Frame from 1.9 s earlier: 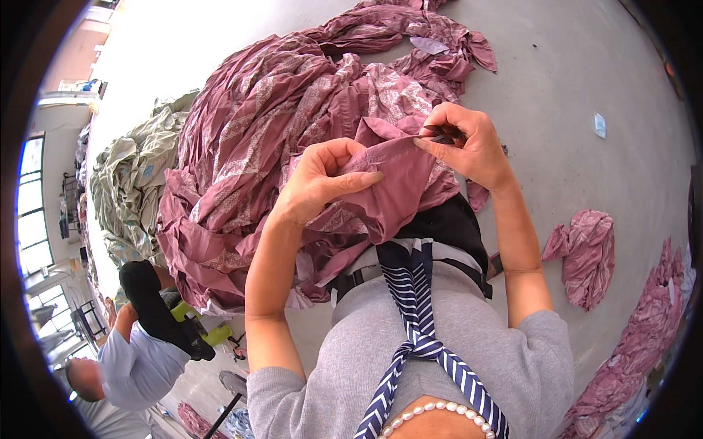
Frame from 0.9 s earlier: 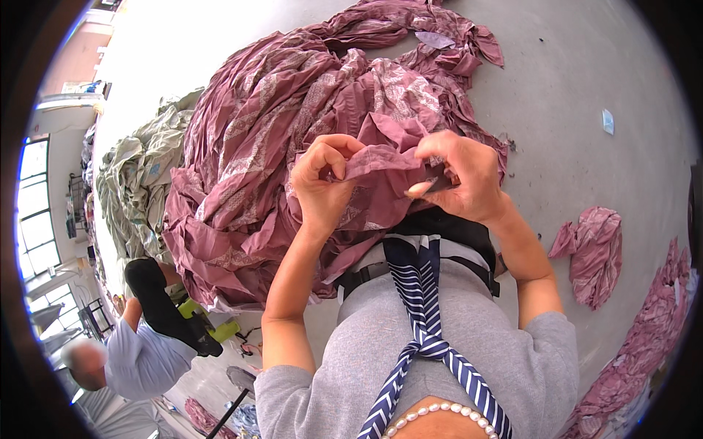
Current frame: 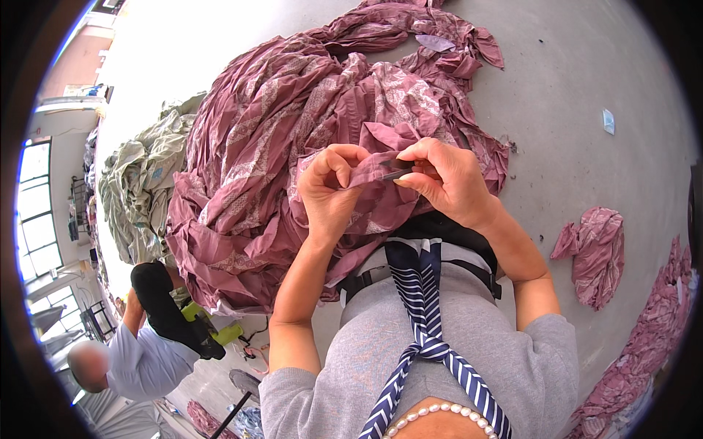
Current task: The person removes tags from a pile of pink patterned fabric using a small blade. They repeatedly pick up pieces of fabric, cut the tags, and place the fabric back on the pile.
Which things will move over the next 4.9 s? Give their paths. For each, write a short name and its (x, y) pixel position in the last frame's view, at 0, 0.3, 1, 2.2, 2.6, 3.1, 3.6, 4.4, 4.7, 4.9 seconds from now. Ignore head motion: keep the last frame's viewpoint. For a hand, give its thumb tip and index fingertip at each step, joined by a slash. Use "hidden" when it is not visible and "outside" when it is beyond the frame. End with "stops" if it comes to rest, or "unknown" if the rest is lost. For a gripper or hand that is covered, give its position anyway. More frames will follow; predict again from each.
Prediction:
small black thread snips: (400, 168) (399, 168) (446, 100) (476, 195) (489, 159) (497, 186) (437, 129) (407, 186) (409, 146) (400, 148)
pink patterned fabric: (368, 181) (368, 182) (328, 173) (406, 175) (393, 187) (427, 174) (388, 157) (373, 159) stops
left hand: (373, 171)/(343, 182) (380, 174)/(349, 183) (185, 261)/(176, 260) (374, 210)/(379, 207) (345, 225)/(347, 220) (404, 214)/(407, 200) (401, 174)/(406, 161) (371, 154)/(373, 142) stops
right hand: (398, 181)/(406, 156) (395, 180)/(404, 155) (424, 95)/(433, 111) (471, 186)/(471, 183) (479, 161)/(476, 146) (477, 189)/(478, 191) (415, 141)/(415, 145) (404, 177)/(404, 159) (404, 154)/(411, 135) (399, 157)/(405, 138)

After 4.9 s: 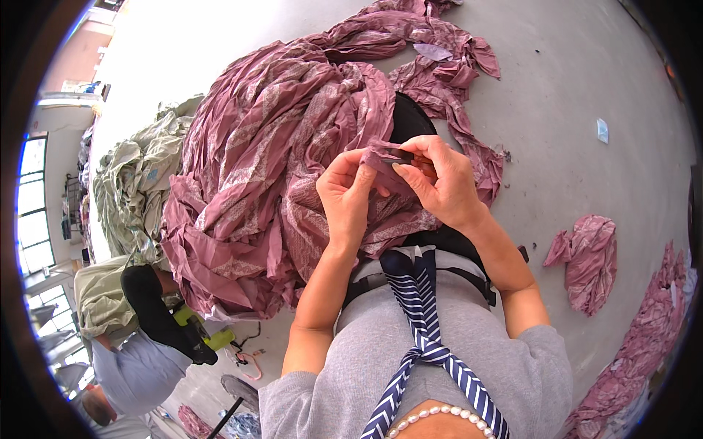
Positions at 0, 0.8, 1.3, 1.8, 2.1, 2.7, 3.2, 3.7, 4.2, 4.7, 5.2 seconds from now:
small black thread snips: (400, 157) (415, 175) (453, 127) (467, 147) (449, 148) (437, 148) (461, 123) (429, 188) (440, 146) (476, 137) (434, 150)
pink patterned fabric: (376, 170) (383, 161) (402, 172) (407, 181) (407, 184) (402, 182) (391, 170) (375, 159) (386, 142) (404, 154) (397, 159)
left hand: (371, 160)/(376, 153) (385, 156)/(384, 154) (371, 160)/(382, 158) (406, 168)/(406, 152) (408, 172)/(410, 156) (398, 168)/(404, 149) (365, 139)/(373, 125) (338, 125)/(343, 117) (418, 185)/(406, 164) (406, 169)/(414, 152) (388, 174)/(401, 150)
right hand: (399, 166)/(405, 147) (395, 180)/(408, 154) (431, 127)/(433, 136) (426, 141)/(437, 126) (414, 148)/(421, 143) (423, 155)/(432, 137) (454, 130)/(458, 122) (401, 187)/(415, 164) (417, 144)/(420, 152) (449, 127)/(460, 120) (423, 155)/(431, 143)

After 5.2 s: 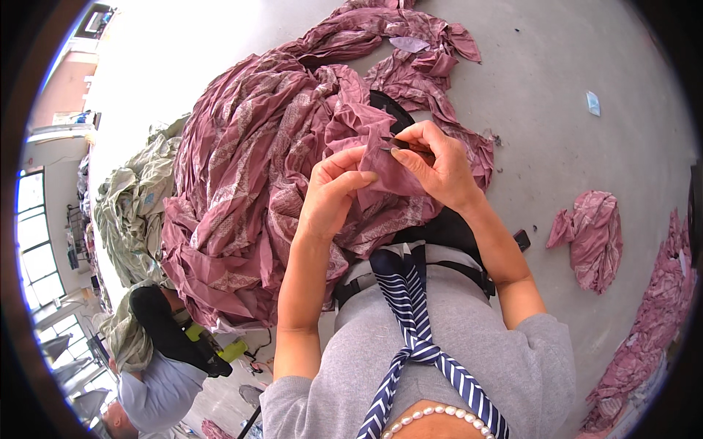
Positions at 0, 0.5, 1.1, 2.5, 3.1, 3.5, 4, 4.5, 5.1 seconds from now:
small black thread snips: (408, 146) (393, 149) (393, 148) (436, 138) (403, 178) (396, 174) (393, 174) (432, 137) (526, 183)
pink patterned fabric: (371, 159) (368, 163) (375, 182) (370, 173) (366, 171) (363, 165) (362, 164) (372, 181) (258, 204)
left hand: (363, 176)/(374, 149) (359, 177)/(368, 152) (363, 185)/(375, 157) (385, 194)/(388, 182) (384, 193)/(381, 166) (387, 196)/(385, 166) (387, 196)/(385, 163) (386, 196)/(381, 161) (130, 308)/(125, 310)
right hand: (396, 153)/(404, 139) (388, 162)/(395, 139) (390, 156)/(400, 136) (406, 144)/(411, 141) (397, 188)/(407, 171) (390, 185)/(400, 166) (387, 183)/(396, 164) (431, 144)/(425, 133) (513, 178)/(522, 175)

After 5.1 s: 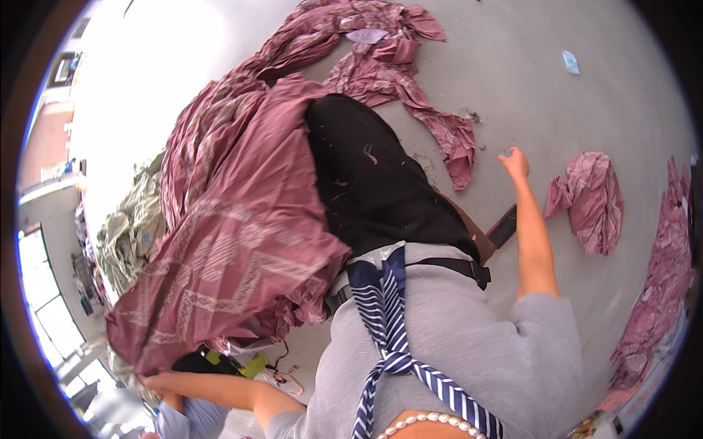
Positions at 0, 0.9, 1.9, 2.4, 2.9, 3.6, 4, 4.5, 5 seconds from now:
small black thread snips: (512, 155) (456, 92) (559, 73) outside (357, 121) (319, 204) (302, 213) (443, 83) (403, 113)
pink patterned fabric: (247, 225) (250, 152) (267, 99) (226, 151) (261, 238) (267, 252) (263, 245) (280, 237) (289, 221)
left hand: (147, 348)/(144, 350) (303, 220)/(289, 183) (170, 281)/(162, 266) (342, 145)/(294, 94) (250, 276)/(241, 253) (256, 291)/(236, 270) (290, 255)/(240, 213) (275, 210)/(274, 202) (241, 208)/(242, 208)
right hand: (497, 152)/(506, 148) (440, 90)/(440, 94) (551, 61)/(545, 60) outside (249, 236)/(241, 230) (308, 230)/(311, 228) (285, 233)/(295, 235) (437, 65)/(425, 78) (572, 154)/(573, 151)

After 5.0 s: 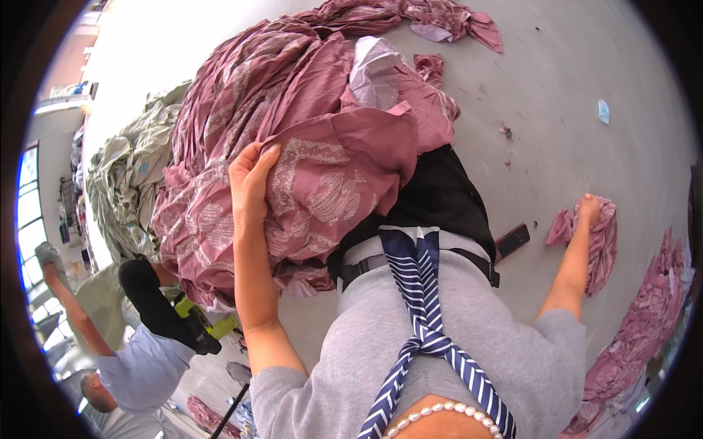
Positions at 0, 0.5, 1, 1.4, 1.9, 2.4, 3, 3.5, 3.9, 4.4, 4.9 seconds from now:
small black thread snips: (470, 104) (429, 118) (430, 117) (431, 116) (407, 146) (410, 101) (411, 111) (395, 113) (378, 136) (416, 115) (423, 117)
pink patterned fabric: (324, 176) (352, 160) (322, 131) (340, 143) (315, 152) (325, 145) (349, 148) (354, 153) (352, 161) (359, 150) (366, 147)
left hand: (275, 148)/(276, 148) (339, 147)/(350, 105) (363, 135)/(361, 120) (311, 129)/(325, 119) (242, 139)/(248, 128) (354, 125)/(359, 101) (334, 123)/(346, 116) (339, 126)/(351, 119) (342, 128)/(349, 115) (334, 115)/(345, 114) (338, 115)/(351, 109)
right hand: (585, 195)/(586, 193) (411, 131)/(409, 118) (371, 116)/(356, 115) (401, 115)/(399, 109) (385, 155)/(383, 133) (371, 110)/(365, 98) (393, 116)/(404, 97) (383, 120)/(397, 99) (358, 149)/(378, 122) (399, 125)/(395, 126) (402, 124)/(400, 125)

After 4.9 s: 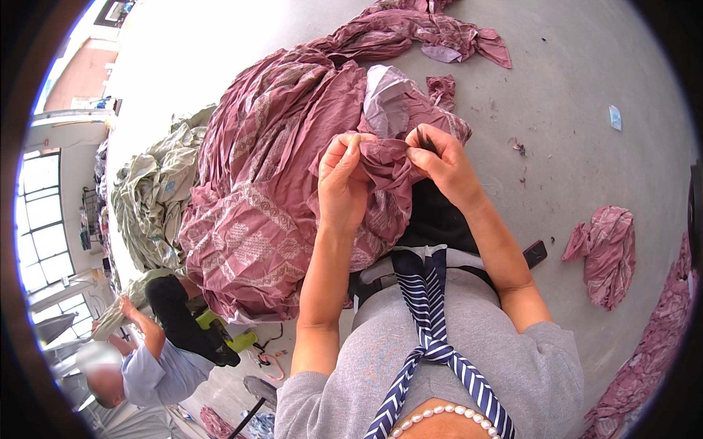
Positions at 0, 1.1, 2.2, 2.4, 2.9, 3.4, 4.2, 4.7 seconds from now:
small black thread snips: (427, 143) (421, 159) (445, 153) (420, 164) (448, 132) (384, 161) (482, 115) (422, 113)
pink patterned fabric: (376, 173) (380, 177) (374, 185) (372, 194) (368, 185) (365, 190) (316, 179) (322, 171)
left hand: (349, 144)/(361, 139) (367, 146)/(374, 145) (354, 169)/(357, 170) (361, 175)/(361, 175) (343, 172)/(323, 172) (350, 168)/(333, 167) (171, 262)/(153, 266) (394, 179)/(377, 156)
right hand: (408, 151)/(407, 151) (406, 167)/(422, 148) (407, 162)/(411, 151) (387, 173)/(390, 162) (416, 124)/(418, 127) (376, 171)/(388, 153) (460, 115)/(462, 108) (404, 117)/(412, 115)

